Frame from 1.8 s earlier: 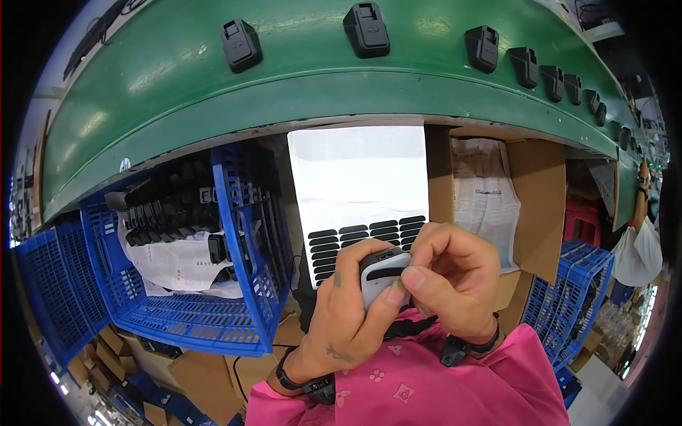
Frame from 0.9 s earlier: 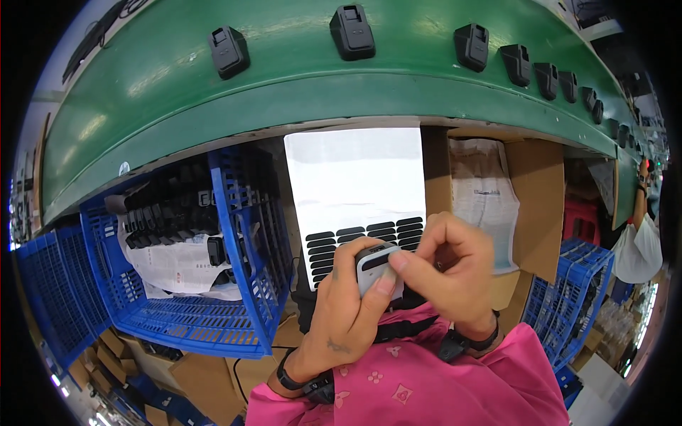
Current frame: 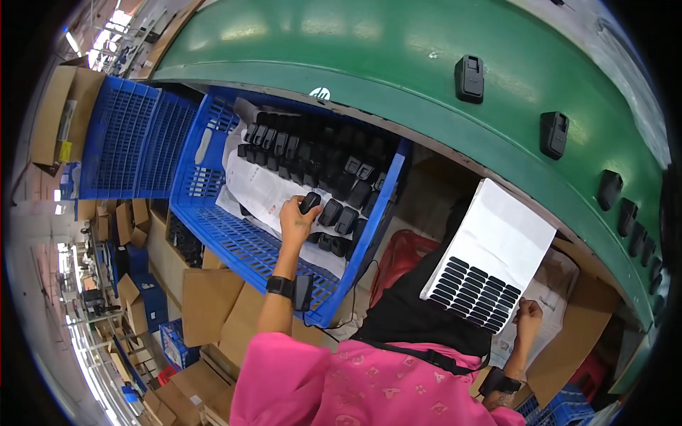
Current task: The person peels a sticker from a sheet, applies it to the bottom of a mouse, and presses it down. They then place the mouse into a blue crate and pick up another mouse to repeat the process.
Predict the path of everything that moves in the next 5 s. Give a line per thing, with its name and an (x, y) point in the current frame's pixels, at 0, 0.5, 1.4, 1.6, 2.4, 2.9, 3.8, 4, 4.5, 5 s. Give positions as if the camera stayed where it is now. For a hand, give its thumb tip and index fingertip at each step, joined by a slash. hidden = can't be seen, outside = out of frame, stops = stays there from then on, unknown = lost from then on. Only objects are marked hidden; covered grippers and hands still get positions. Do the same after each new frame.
black mouse with grey base: (309, 202) (323, 202) stops
black mouse with grey base: (469, 79) (469, 79) (482, 263) (477, 261) (494, 316) (496, 323) (494, 321) (492, 320) (490, 313) (484, 310)
black oblong sticker: hidden hidden hidden (507, 289) (517, 323) (513, 323) (514, 320) (510, 318) (507, 309) (492, 300)
left hand: (316, 205)/(307, 201) (321, 182)/(319, 178) (482, 277)/(500, 245) (481, 276)/(494, 242) (502, 331)/(515, 292) (502, 339)/(515, 300) (502, 337)/(513, 300) (501, 336)/(512, 300) (495, 325)/(510, 289) (499, 320)/(497, 283)
right hand: (526, 299)/(522, 307) (527, 305)/(523, 309) (508, 300)/(528, 287) (505, 303)/(521, 292) (531, 333)/(531, 332) (528, 332)/(529, 327) (530, 325)/(529, 326) (525, 327)/(526, 323) (521, 313)/(524, 311) (494, 324)/(492, 323)

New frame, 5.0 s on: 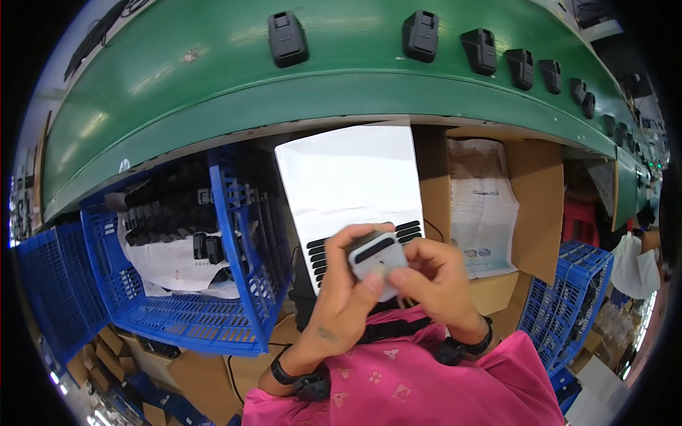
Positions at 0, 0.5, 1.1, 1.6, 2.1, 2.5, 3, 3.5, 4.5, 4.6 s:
black mouse with grey base: (378, 262) (345, 295) (325, 255) (322, 247) (324, 248) (326, 256) (373, 283) (375, 281) (367, 276) (366, 274)
black oblong sticker: (374, 250) (349, 266) (320, 283) (328, 275) (332, 276) hidden hidden hidden hidden hidden
black oblong sticker: hidden hidden hidden hidden (380, 212) (380, 221) (377, 279) (377, 274) (364, 267) (362, 261)
left hand: (386, 272)/(370, 229) (355, 311)/(356, 271) (293, 245)/(327, 234) (321, 249)/(324, 217) (327, 251)/(332, 221) (349, 267)/(332, 229) (393, 297)/(375, 249) (397, 295)/(378, 247) (389, 291)/(371, 244) (388, 287)/(372, 243)
right hand: (393, 273)/(397, 270) (381, 257)/(381, 235) (373, 236)/(379, 232) (371, 238)/(377, 233) (398, 210)/(410, 207) (399, 226)/(408, 225) (406, 273)/(411, 266) (405, 272)/(409, 263) (395, 257)/(410, 258) (397, 251)/(412, 254)

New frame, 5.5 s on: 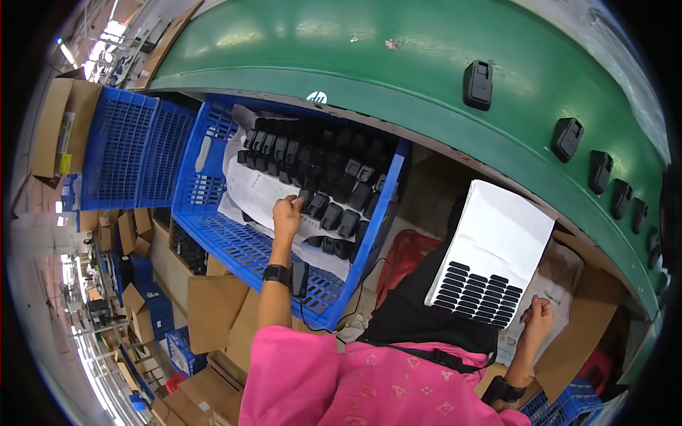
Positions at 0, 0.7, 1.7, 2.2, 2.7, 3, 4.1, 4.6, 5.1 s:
black mouse with grey base: (303, 200) hidden (330, 202) stops
black mouse with grey base: (477, 85) (477, 85) (480, 256) (483, 254) (484, 253) (481, 251) (501, 318) stops
black oblong sticker: hidden hidden hidden hidden (496, 281) (496, 286) (521, 316) (519, 314) (516, 312)
left hand: (301, 201)/(295, 196) (458, 93)/(427, 62) (489, 264)/(492, 233) (492, 262)/(497, 233) (494, 260)/(496, 233) (486, 257)/(490, 228) (507, 332)/(520, 293) (506, 330)/(516, 293) (502, 330)/(513, 291)
right hand: (540, 296)/(536, 308) (536, 308)/(538, 304) (489, 282)/(507, 287) (501, 288)/(511, 288) (503, 293)/(515, 291) (506, 296)/(511, 299) (537, 325)/(537, 323) (534, 323)/(535, 322) (530, 319)/(534, 318)

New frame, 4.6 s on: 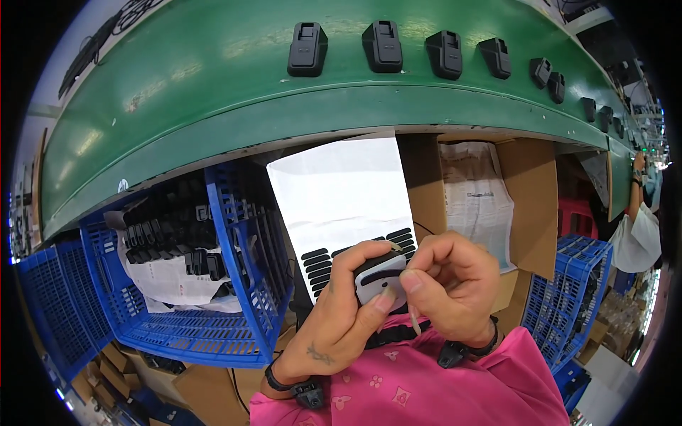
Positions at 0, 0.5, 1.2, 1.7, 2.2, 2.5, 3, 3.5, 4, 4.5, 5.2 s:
black mouse with grey base: (382, 280) (379, 279) (381, 275) (378, 276) (375, 275) (374, 273) (372, 270) (381, 288) (278, 279) (289, 278) (290, 277)
black oblong sticker: (382, 276) (378, 275) (383, 267) (379, 269) (373, 266) (374, 266) (368, 258) (319, 286) (282, 304) (289, 304) (291, 302)
left hand: (390, 295)/(380, 246) (387, 295)/(376, 246) (387, 286)/(380, 242) (386, 286)/(378, 243) (383, 286)/(373, 242) (381, 287)/(372, 241) (378, 280)/(370, 239) (369, 303)/(357, 253) (276, 271)/(288, 253) (291, 273)/(306, 261) (291, 274)/(296, 255)
right hand: (411, 276)/(416, 269) (405, 271)/(413, 266) (412, 268)/(418, 265) (407, 270)/(413, 266) (400, 268)/(407, 264) (402, 263)/(406, 260) (400, 253)/(413, 258) (396, 291)/(398, 277) (347, 259)/(345, 241) (333, 261)/(334, 252) (332, 271)/(337, 269)

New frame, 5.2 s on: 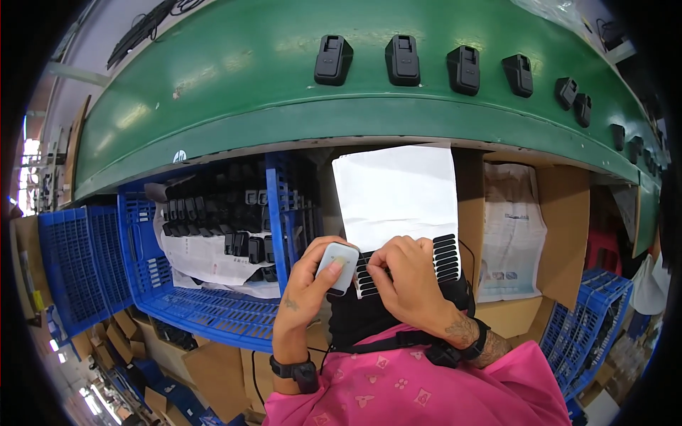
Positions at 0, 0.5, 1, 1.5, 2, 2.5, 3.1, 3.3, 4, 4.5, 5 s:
black mouse with grey base: (338, 267) (366, 294) (384, 288) (441, 253) (431, 286) (431, 286) (428, 287) (428, 286) (395, 283) (213, 253) (219, 248)
black oblong sticker: hidden (397, 249) (439, 240) (483, 230) (442, 288) (437, 285) (432, 282) (431, 282) (393, 284) hidden hidden
left hand: (341, 264)/(347, 248) (377, 305)/(384, 268) (390, 290)/(395, 261) (448, 272)/(436, 228) (443, 297)/(431, 255) (443, 300)/(429, 257) (441, 298)/(426, 258) (440, 298)/(426, 258) (417, 277)/(413, 260) (219, 244)/(220, 251) (216, 251)/(210, 247)
right hand: (380, 267)/(385, 266) (412, 261)/(419, 254) (431, 247)/(434, 250) (499, 237)/(494, 239) (467, 287)/(469, 284) (462, 285)/(463, 281) (453, 282)/(458, 278) (451, 282)/(458, 277) (475, 249)/(484, 256) (509, 214)/(511, 225) (492, 221)/(493, 228)

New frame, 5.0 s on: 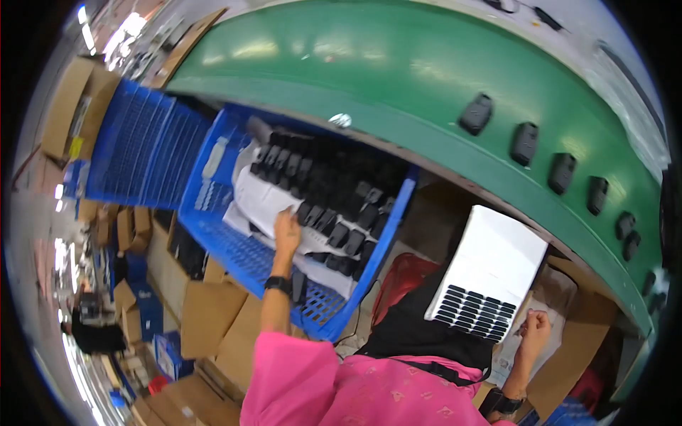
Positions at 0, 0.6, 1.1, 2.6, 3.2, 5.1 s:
black mouse with grey base: (476, 114) (460, 100) (519, 275) (500, 327) (500, 326) (442, 299)
left hand: (298, 212)/(294, 205) (481, 115)/(468, 98) (522, 289)/(522, 258) (504, 339)/(511, 309) (503, 337)/(508, 308) (454, 301)/(455, 285)
right hand: (535, 312)/(532, 317) (505, 320)/(515, 305) (515, 303)/(522, 298) (524, 330)/(525, 333) (520, 327)/(523, 329) (476, 304)/(483, 299)

